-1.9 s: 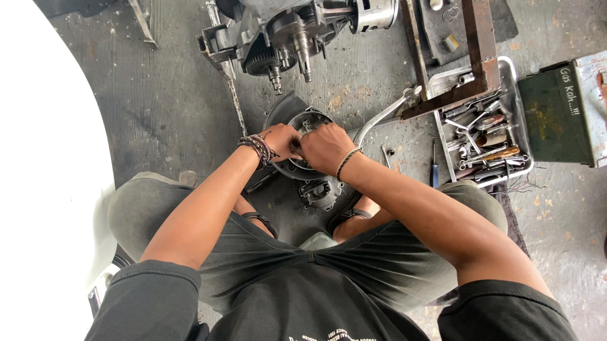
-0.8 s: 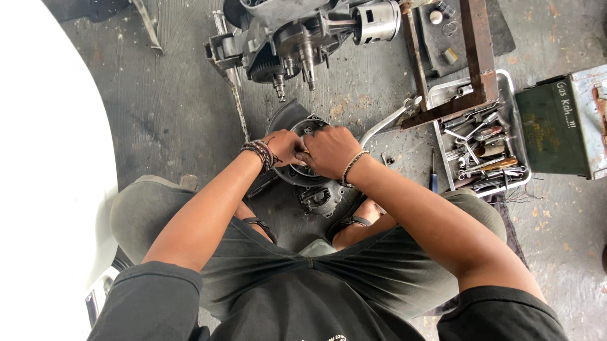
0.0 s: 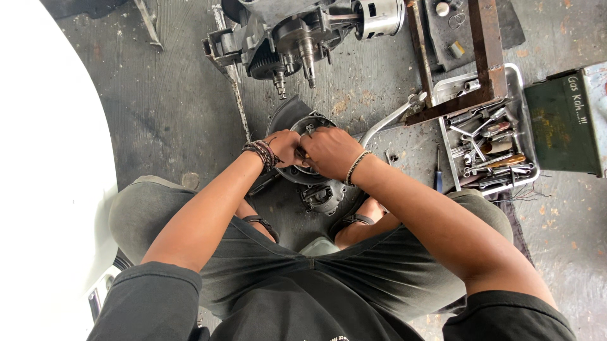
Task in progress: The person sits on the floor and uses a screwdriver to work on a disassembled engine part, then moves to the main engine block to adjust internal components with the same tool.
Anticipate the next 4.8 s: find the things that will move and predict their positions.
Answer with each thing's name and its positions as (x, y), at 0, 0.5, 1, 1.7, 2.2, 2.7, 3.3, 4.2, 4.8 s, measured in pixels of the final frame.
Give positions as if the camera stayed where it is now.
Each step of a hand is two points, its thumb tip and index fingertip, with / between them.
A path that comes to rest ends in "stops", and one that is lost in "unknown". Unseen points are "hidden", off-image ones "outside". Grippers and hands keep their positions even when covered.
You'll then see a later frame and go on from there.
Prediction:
left hand: (309, 161)/(298, 162) (311, 164)/(309, 160) (309, 163)/(304, 160) (309, 160)/(308, 156) stops

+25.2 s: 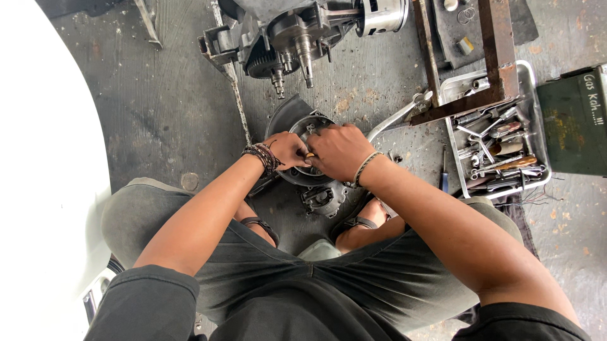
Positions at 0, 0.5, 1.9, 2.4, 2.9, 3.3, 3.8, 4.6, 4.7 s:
left hand: (308, 163)/(308, 163) (307, 160)/(297, 164) (309, 162)/(306, 161) (308, 162)/(309, 160) (308, 163)/(306, 159) (309, 164)/(307, 161) (308, 162)/(307, 161) (311, 160)/(292, 165) (309, 161)/(291, 165)

